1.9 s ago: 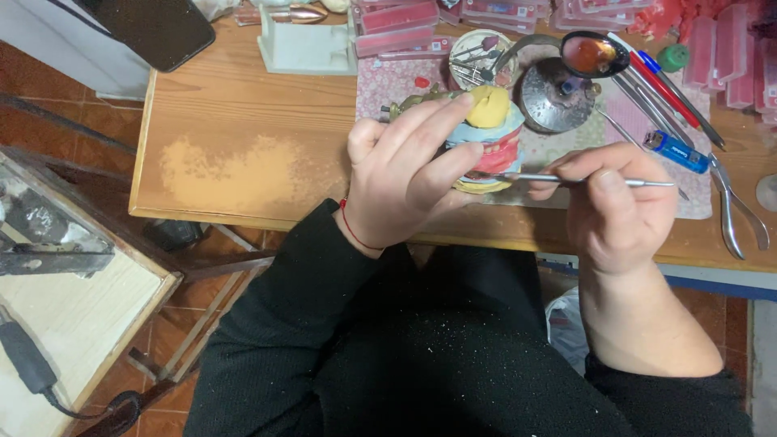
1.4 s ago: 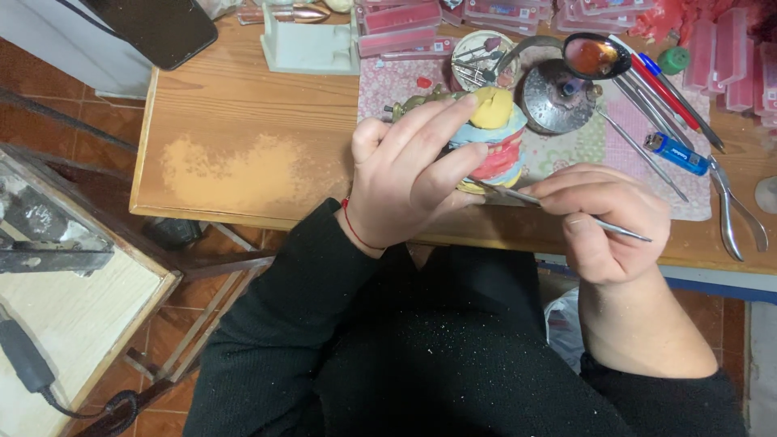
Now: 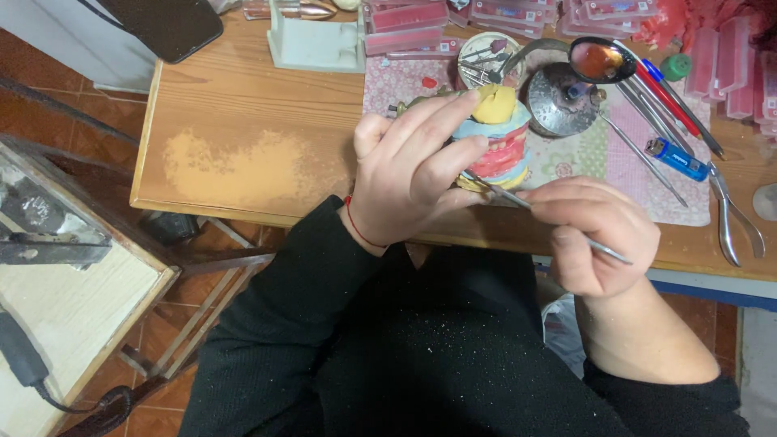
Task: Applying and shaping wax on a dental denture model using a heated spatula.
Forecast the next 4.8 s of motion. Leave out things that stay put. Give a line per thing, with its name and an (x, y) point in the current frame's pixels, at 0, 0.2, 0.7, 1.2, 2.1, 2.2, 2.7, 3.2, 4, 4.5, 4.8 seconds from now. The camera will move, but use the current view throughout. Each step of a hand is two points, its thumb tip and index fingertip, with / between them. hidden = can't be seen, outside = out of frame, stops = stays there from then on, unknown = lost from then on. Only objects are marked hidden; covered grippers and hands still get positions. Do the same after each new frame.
denture model on brass articulator: (495, 141) (496, 141) (498, 140) (493, 139) (491, 143) (492, 143) (497, 143) (511, 150) (491, 170) (494, 180) (493, 182)
metal wax spatula: (546, 215) (556, 223) (692, 101) (660, 136) (528, 229) (530, 233) (552, 221) (614, 172) (583, 130) (605, 145) (618, 164)
left hand: (492, 193)/(475, 137) (487, 198)/(476, 136) (493, 200)/(480, 137) (489, 194)/(470, 134) (494, 189)/(472, 136) (500, 188)/(473, 135) (490, 193)/(476, 138) (507, 196)/(491, 153) (484, 211)/(465, 145) (457, 224)/(469, 141) (477, 221)/(488, 113)
right hand: (554, 223)/(546, 207) (565, 229)/(558, 214) (745, 105)/(698, 111) (708, 135)/(653, 148) (526, 229)/(524, 218) (524, 229)/(523, 217) (562, 226)/(550, 211) (657, 162)/(618, 178) (490, 208)/(563, 165) (487, 214)/(579, 190) (484, 220)/(585, 207)

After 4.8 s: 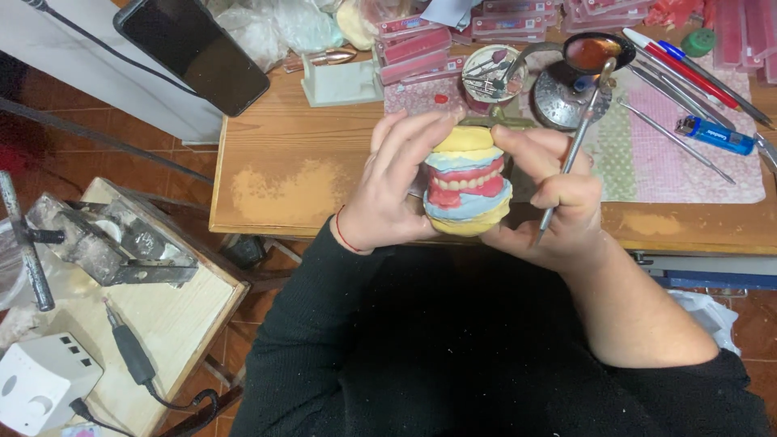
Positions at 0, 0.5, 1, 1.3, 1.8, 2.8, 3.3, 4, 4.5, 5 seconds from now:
denture model on brass articulator: (466, 178) (459, 171) (450, 167) stops
metal wax spatula: (575, 148) (748, 99) (690, 82) (685, 86) (690, 90) (528, 181) (691, 66) (557, 140) (586, 133) (690, 65)
left hand: (464, 216)/(447, 119) (474, 207)/(441, 120) (474, 195)/(427, 117) (475, 193)/(428, 118) (475, 201)/(428, 116) (469, 197)/(427, 115) (472, 196)/(427, 110) (472, 195)/(435, 116) (468, 196)/(432, 118) (473, 198)/(429, 116)
right hand: (467, 213)/(544, 191) (728, 135)/(727, 65) (715, 80)/(684, 78) (711, 84)/(671, 86) (734, 92)/(690, 97) (578, 182)/(566, 186) (741, 57)/(699, 74) (615, 126)/(592, 153) (615, 136)/(599, 138) (734, 56)/(703, 69)

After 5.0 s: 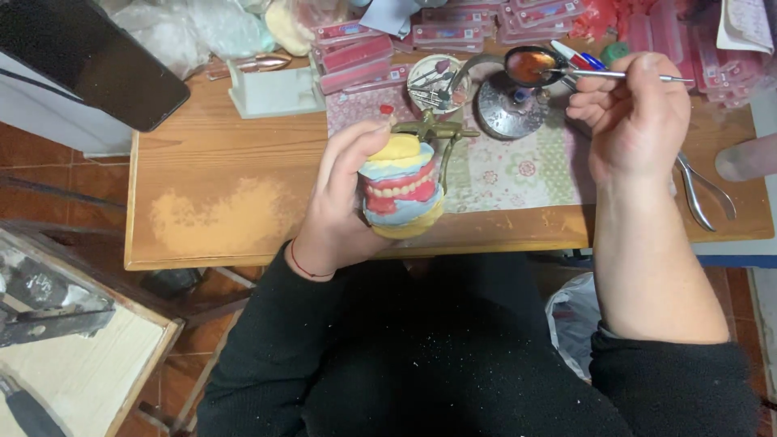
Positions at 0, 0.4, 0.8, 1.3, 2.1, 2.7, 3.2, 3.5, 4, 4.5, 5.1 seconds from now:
denture model on brass articulator: (402, 185) (401, 185) (401, 185) (394, 186) (389, 179) (391, 184) (391, 192) (389, 193) (390, 192) (391, 188) (390, 181)
metal wax spatula: (617, 75) (571, 124) (529, 158) (621, 108) (583, 167) (570, 165) (570, 174) (570, 174) (570, 174) (570, 174) (584, 180)
small piece of pink wax: hidden hidden hidden hidden hidden hidden hidden hidden (549, 61) (532, 71) (532, 71)
left hand: (429, 213)/(379, 134) (433, 216)/(382, 134) (428, 216)/(383, 138) (420, 207)/(371, 136) (413, 214)/(366, 130) (417, 221)/(367, 137) (410, 228)/(371, 146) (404, 228)/(368, 148) (407, 225)/(368, 147) (413, 212)/(367, 143) (413, 207)/(360, 132)
right hand: (647, 65)/(622, 77) (629, 93)/(598, 123) (552, 145)/(534, 162) (687, 66)/(661, 99) (632, 133)/(607, 156) (578, 171)/(576, 160) (596, 40)/(599, 37) (571, 47)/(575, 27) (557, 58)/(565, 47) (586, 132)/(600, 130) (578, 177)/(589, 169)

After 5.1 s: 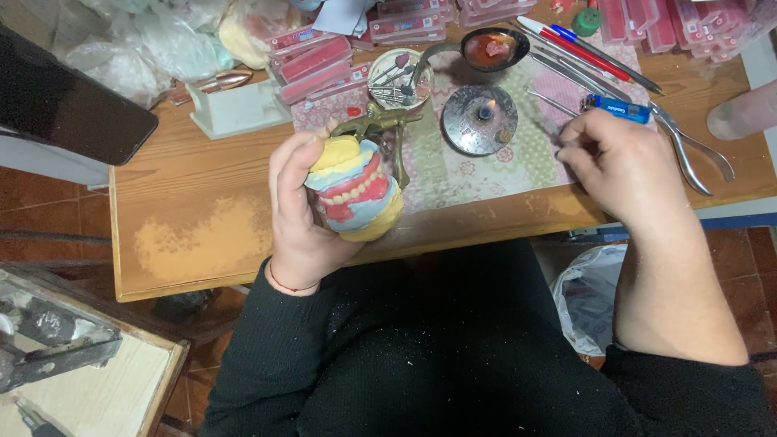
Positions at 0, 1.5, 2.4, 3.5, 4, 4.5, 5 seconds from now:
denture model on brass articulator: (356, 186) (361, 194) (358, 194) (358, 201) (362, 200) (363, 203) (361, 207)
metal wax spatula: (566, 155) (608, 48) (553, 118) (615, 9) (582, 24) (478, 146) (482, 158)
left hand: (388, 208)/(311, 143) (391, 216)/(324, 150) (393, 221)/(319, 148) (395, 227)/(327, 159) (400, 227)/(327, 156) (396, 232)/(334, 161) (392, 234)/(333, 164)
right hand: (560, 153)/(570, 143) (638, 41)/(605, 42) (588, 93)/(555, 119) (639, 1)/(618, 13) (614, 13)/(593, 27) (503, 119)/(490, 141) (491, 145)/(479, 148)

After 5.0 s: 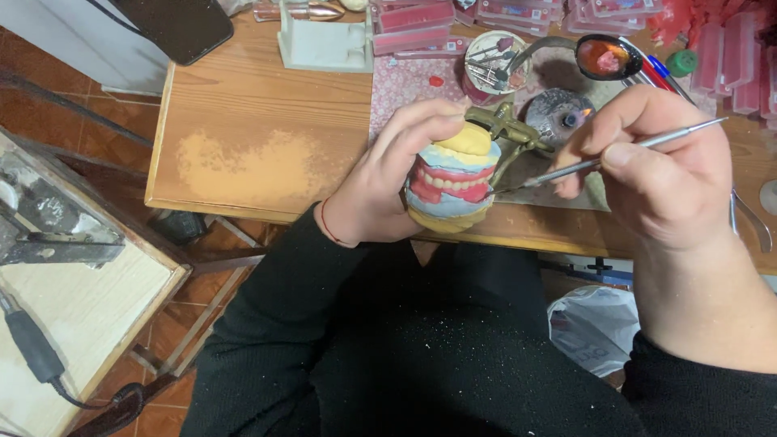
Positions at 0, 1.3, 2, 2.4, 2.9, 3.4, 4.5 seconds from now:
metal wax spatula: (609, 159) (676, 132) (554, 236) (733, 154) (707, 95) (568, 213) (544, 235)
left hand: (464, 212)/(454, 121) (471, 193)/(443, 132) (476, 190)/(449, 132) (478, 183)/(437, 131) (476, 183)/(435, 136) (475, 179)/(441, 139) (471, 177)/(428, 124)
right hand: (617, 150)/(599, 150) (738, 120)/(680, 140) (545, 234)/(546, 218) (736, 133)/(708, 130) (739, 96)/(696, 99) (585, 220)/(571, 208) (553, 253)/(551, 236)

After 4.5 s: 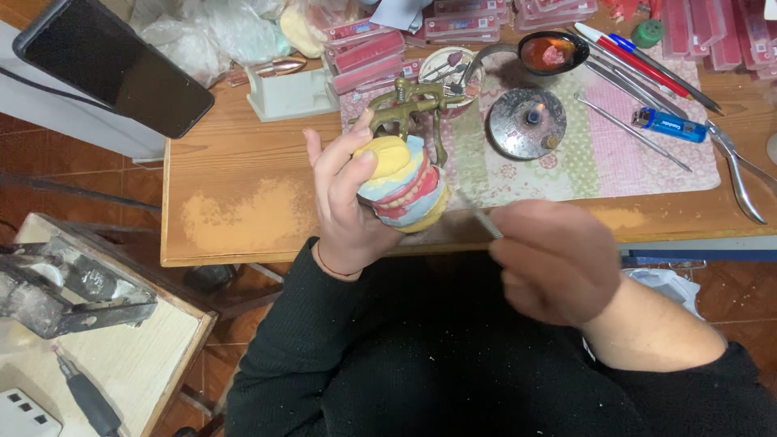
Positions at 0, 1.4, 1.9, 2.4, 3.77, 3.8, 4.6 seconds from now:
denture model on brass articulator: (403, 181) (398, 174) (398, 180) (402, 178) (422, 188) stops
metal wax spatula: (500, 237) (644, 97) (654, 97) (657, 96) (539, 140) (537, 141) (616, 118)
left hand: (434, 189)/(364, 156) (438, 210)/(356, 135) (437, 210)/(362, 146) (430, 208)/(362, 146) (440, 237)/(388, 143) stops
right hand: (514, 252)/(505, 237) (689, 103)/(650, 111) (704, 107)/(663, 114) (710, 103)/(667, 108) (592, 114)/(559, 140) (587, 116)/(554, 140) (651, 107)/(608, 121)

